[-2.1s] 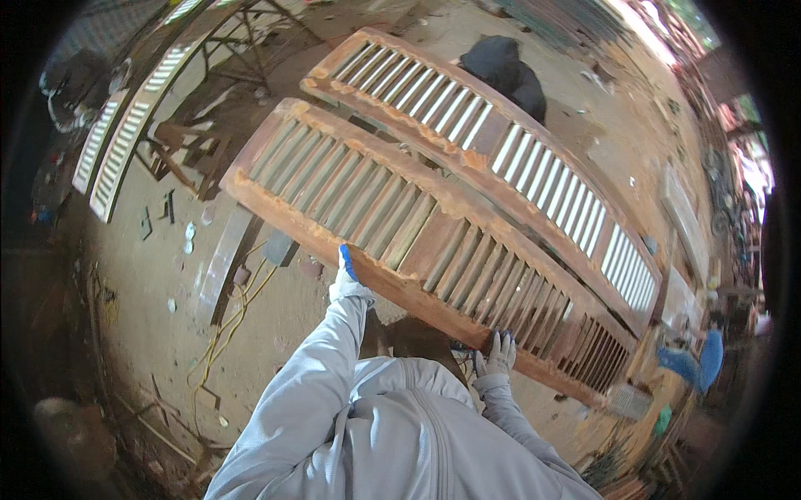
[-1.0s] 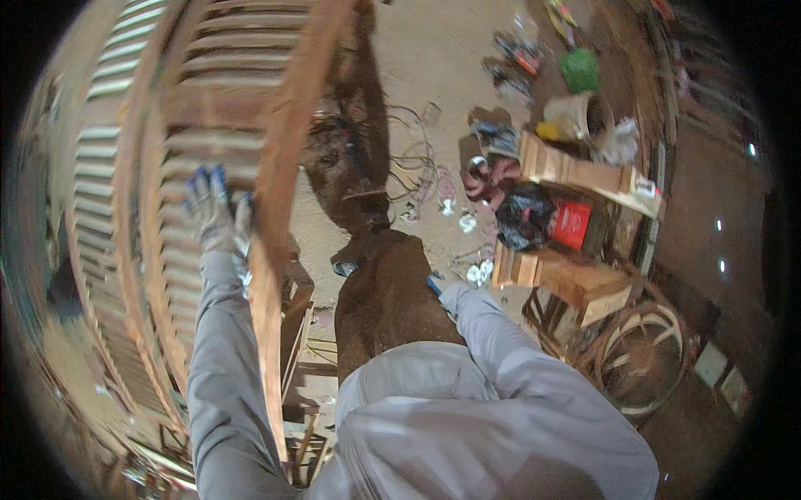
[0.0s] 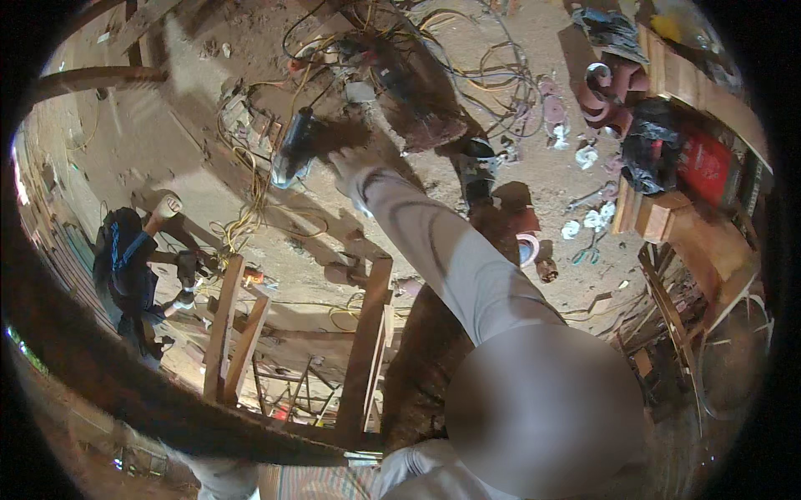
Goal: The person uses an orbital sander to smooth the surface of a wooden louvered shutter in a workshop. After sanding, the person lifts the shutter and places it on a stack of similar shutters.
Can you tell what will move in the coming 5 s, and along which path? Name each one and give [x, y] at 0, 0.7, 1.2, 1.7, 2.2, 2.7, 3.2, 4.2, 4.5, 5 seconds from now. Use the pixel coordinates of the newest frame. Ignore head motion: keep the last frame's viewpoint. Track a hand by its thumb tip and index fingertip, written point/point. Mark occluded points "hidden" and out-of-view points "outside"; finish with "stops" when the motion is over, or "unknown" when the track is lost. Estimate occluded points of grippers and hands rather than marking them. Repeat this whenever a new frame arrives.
blue and black orbital sander: [293, 147] [293, 147] [293, 147] [294, 151] [301, 193] hidden hidden [341, 462] [336, 486] [355, 471]
dark power drill with red trigger: [399, 82] [374, 51] [413, 165] [410, 161] [410, 161] [410, 161] [410, 161] hidden hidden hidden
right hand: [334, 182]/[334, 160] [372, 91]/[398, 61] [382, 166]/[391, 162] [290, 144]/[285, 135] [344, 197]/[342, 184] unknown

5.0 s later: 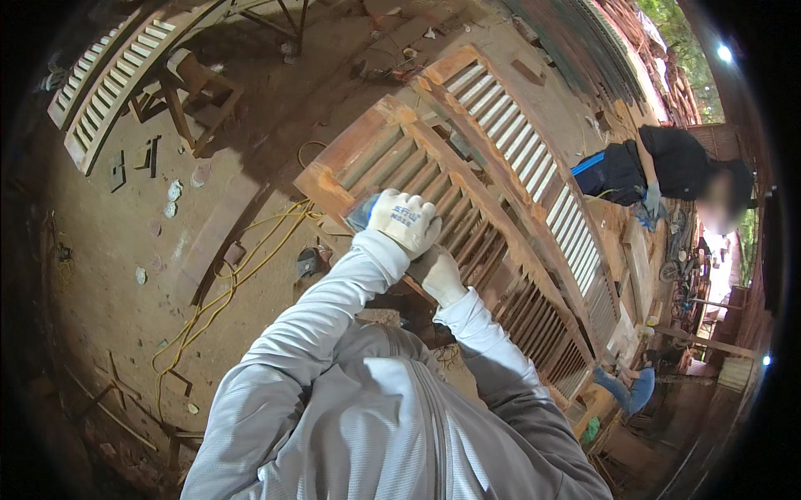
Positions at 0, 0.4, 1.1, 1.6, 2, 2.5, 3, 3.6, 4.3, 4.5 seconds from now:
blue and black orbital sander: [382, 222] [314, 166] [404, 244] [334, 196] [304, 170] [340, 206] [319, 191] [285, 156] [421, 216] [431, 212]
left hand: [437, 221]/[422, 220] [339, 123]/[325, 129] [458, 245]/[444, 247] [380, 173]/[367, 178] [334, 132]/[325, 137] [380, 186]/[368, 192] [359, 167]/[346, 174] [298, 118]/[288, 126] [462, 218]/[452, 220] [480, 216]/[472, 214]
right hand: [401, 259]/[408, 252] [315, 178]/[328, 168] [429, 288]/[430, 270] [360, 225]/[358, 210] [316, 186]/[318, 175] [367, 239]/[358, 213] [346, 221]/[342, 200] [293, 179]/[290, 168] [451, 251]/[449, 245] [461, 246]/[458, 240]

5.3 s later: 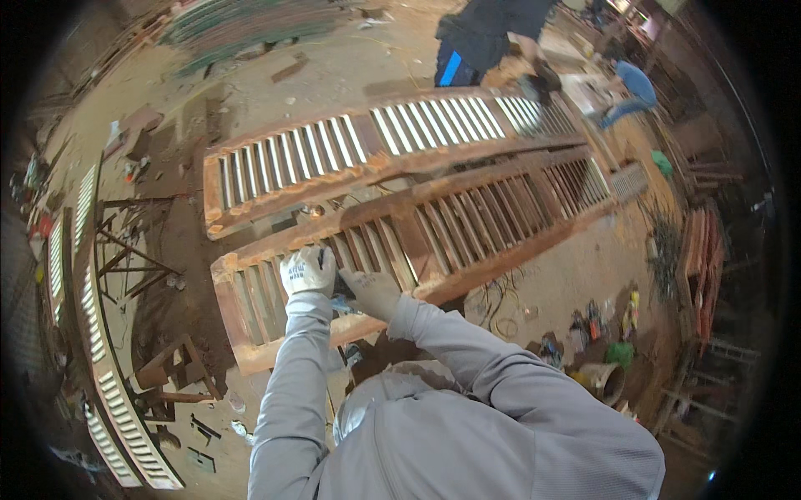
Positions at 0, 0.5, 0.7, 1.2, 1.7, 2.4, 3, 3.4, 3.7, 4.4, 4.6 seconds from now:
left hand: [328, 251]/[320, 261] [337, 243]/[329, 250] [332, 241]/[323, 246] [331, 243]/[320, 245] [324, 247]/[312, 240] [565, 262]/[559, 261] [642, 245]/[642, 252] [690, 245]/[688, 254] [681, 225]/[680, 232] [703, 233]/[700, 238] [710, 260]/[706, 264]
right hand: [348, 299]/[345, 274] [355, 291]/[357, 277] [370, 296]/[373, 273] [457, 456]/[464, 452] [436, 449]/[439, 448] [612, 312]/[614, 314] [642, 259]/[635, 261] [685, 254]/[681, 251] [695, 241]/[691, 241] [689, 325]/[682, 326] [688, 334]/[681, 333]

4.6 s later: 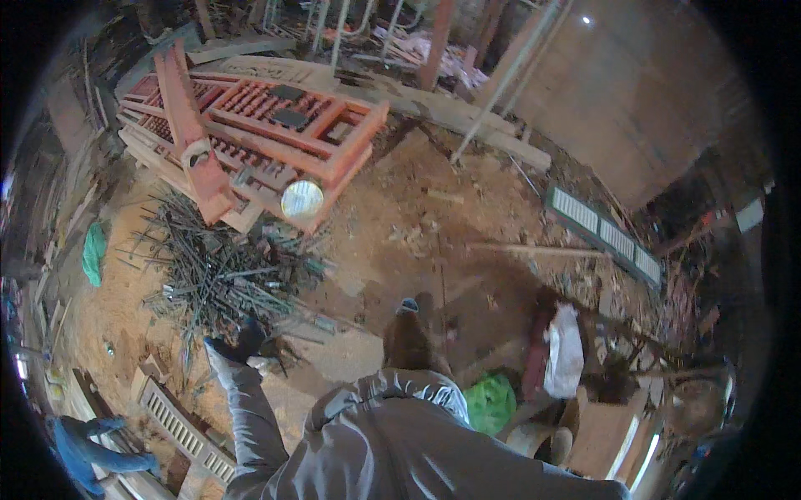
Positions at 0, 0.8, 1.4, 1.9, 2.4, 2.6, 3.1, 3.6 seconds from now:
black smartphone: [287, 92] [287, 92] [269, 96] [266, 88] [332, 83] hidden hidden hidden
left hand: [204, 339]/[218, 326] [271, 281]/[285, 285] [327, 262]/[339, 264] [305, 225]/[320, 228] [277, 215]/[286, 216] [274, 232]/[282, 232] [285, 248]/[295, 249] [283, 262]/[291, 263]
right hand: [489, 389]/[481, 397] [307, 102]/[315, 98] [271, 113]/[279, 93] [269, 106]/[276, 88] [363, 89]/[324, 107] [367, 92]/[333, 107] [365, 170]/[341, 181] [402, 149]/[373, 161]

